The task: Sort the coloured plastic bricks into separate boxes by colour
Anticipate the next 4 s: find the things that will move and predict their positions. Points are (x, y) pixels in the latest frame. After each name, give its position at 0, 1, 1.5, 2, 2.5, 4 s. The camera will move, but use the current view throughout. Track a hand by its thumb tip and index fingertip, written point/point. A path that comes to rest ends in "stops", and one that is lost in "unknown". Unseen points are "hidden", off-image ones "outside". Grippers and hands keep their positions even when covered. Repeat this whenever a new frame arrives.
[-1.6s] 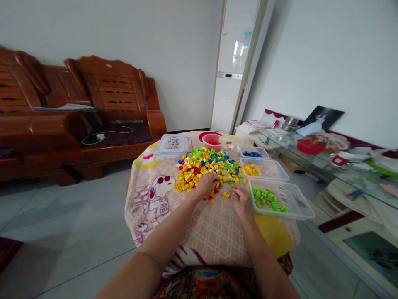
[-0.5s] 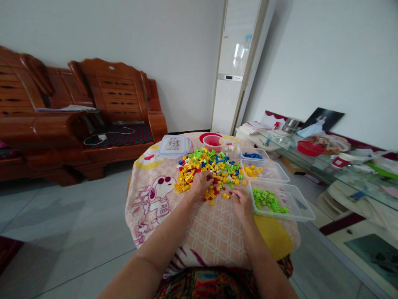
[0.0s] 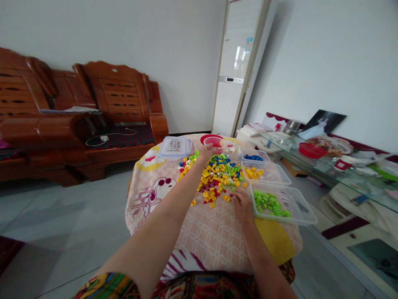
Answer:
left hand: (216, 150)/(217, 145) (216, 189)/(217, 189) (216, 175)/(215, 179) (218, 176)/(221, 172) (211, 185)/(214, 185) unknown

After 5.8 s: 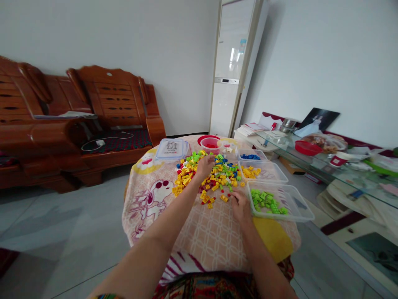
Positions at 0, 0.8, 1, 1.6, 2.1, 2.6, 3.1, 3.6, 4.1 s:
small red brick: (229, 195) (226, 189) (223, 184) hidden hidden hidden hidden hidden hidden

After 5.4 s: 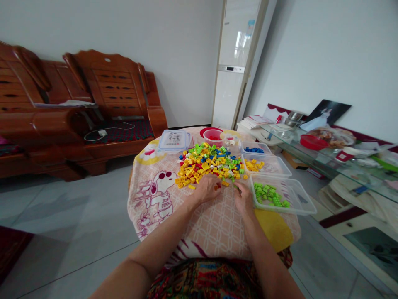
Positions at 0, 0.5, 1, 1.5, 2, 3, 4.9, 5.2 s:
red brick: (217, 187) (217, 179) hidden hidden hidden hidden hidden hidden
left hand: (219, 189)/(220, 189) (217, 180)/(217, 184) unknown

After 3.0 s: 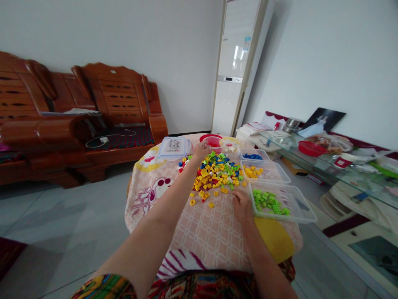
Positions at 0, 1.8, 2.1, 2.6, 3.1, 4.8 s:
left hand: (213, 149)/(212, 145) (213, 143)/(214, 143) (192, 163)/(194, 162) (203, 179)/(207, 177) (195, 182)/(197, 180) unknown

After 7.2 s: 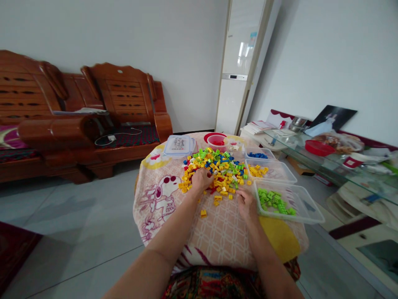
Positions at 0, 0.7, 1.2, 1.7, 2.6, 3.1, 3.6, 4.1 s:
yellow brick: (203, 213) (203, 213) (203, 213) (203, 213) (203, 213) (203, 213) (203, 213) (203, 199)
left hand: (212, 176)/(211, 178) (208, 177)/(209, 177) (199, 166)/(201, 166) unknown

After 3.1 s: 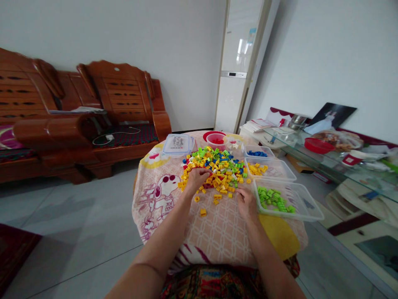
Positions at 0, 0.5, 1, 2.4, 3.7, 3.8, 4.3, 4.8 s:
yellow brick: (203, 212) (203, 212) (202, 198) (209, 193) stops
small yellow brick: hidden hidden hidden hidden (239, 184) (239, 185) (257, 180) (277, 174)
left hand: (209, 173)/(211, 172) (219, 160)/(219, 150) (216, 206)/(214, 188) (192, 169)/(194, 163) (194, 172)/(194, 169) stops
right hand: (239, 194)/(234, 191) (239, 194)/(233, 191) (239, 193)/(234, 188) (241, 194)/(234, 188) (239, 184)/(234, 185) (240, 183)/(235, 183) (244, 178)/(245, 166) (238, 184)/(232, 176)

